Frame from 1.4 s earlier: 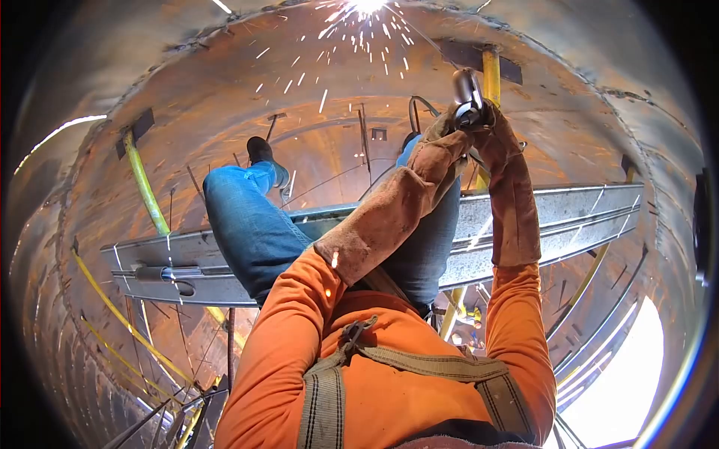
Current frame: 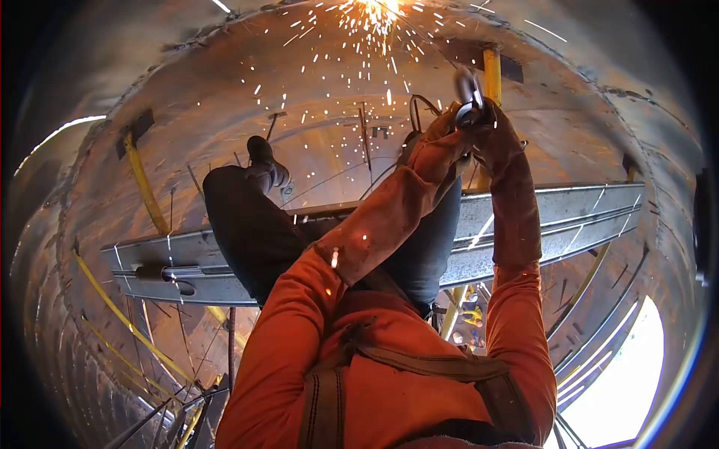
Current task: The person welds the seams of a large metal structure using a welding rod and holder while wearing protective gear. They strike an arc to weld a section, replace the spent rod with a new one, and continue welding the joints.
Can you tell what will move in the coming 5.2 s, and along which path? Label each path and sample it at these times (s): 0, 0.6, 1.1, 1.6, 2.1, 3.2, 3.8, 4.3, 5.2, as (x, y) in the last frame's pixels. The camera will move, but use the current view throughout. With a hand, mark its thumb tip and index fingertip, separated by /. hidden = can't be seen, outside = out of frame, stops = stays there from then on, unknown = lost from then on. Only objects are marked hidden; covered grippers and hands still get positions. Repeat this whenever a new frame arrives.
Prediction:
right hand: (467, 116)/(464, 103) (462, 117)/(460, 105) (482, 108)/(469, 100) (492, 104)/(471, 97) (469, 110)/(463, 100) (463, 109)/(459, 100) (494, 100)/(468, 94) (470, 109)/(463, 101) (486, 102)/(474, 101)

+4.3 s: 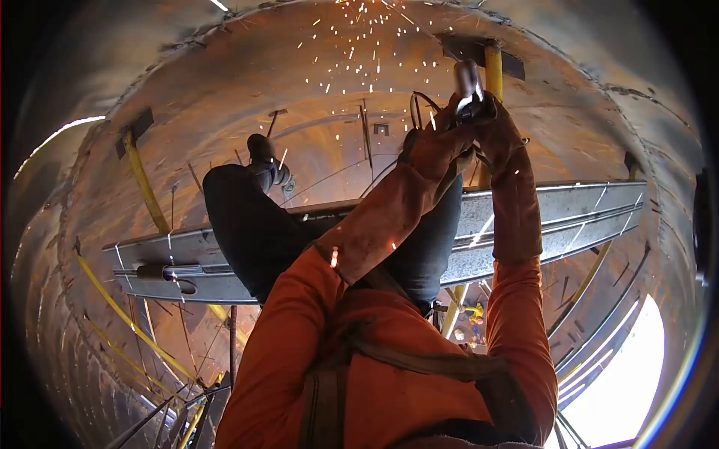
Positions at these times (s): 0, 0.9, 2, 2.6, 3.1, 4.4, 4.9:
thin welding rod: (420, 28) (436, 37) (425, 29) (429, 26) stops
right hand: (471, 106)/(463, 98) (487, 99)/(475, 98) (465, 110)/(463, 97) (470, 100)/(463, 95) (483, 92)/(468, 97) (471, 103)/(465, 96) (471, 102)/(463, 90)

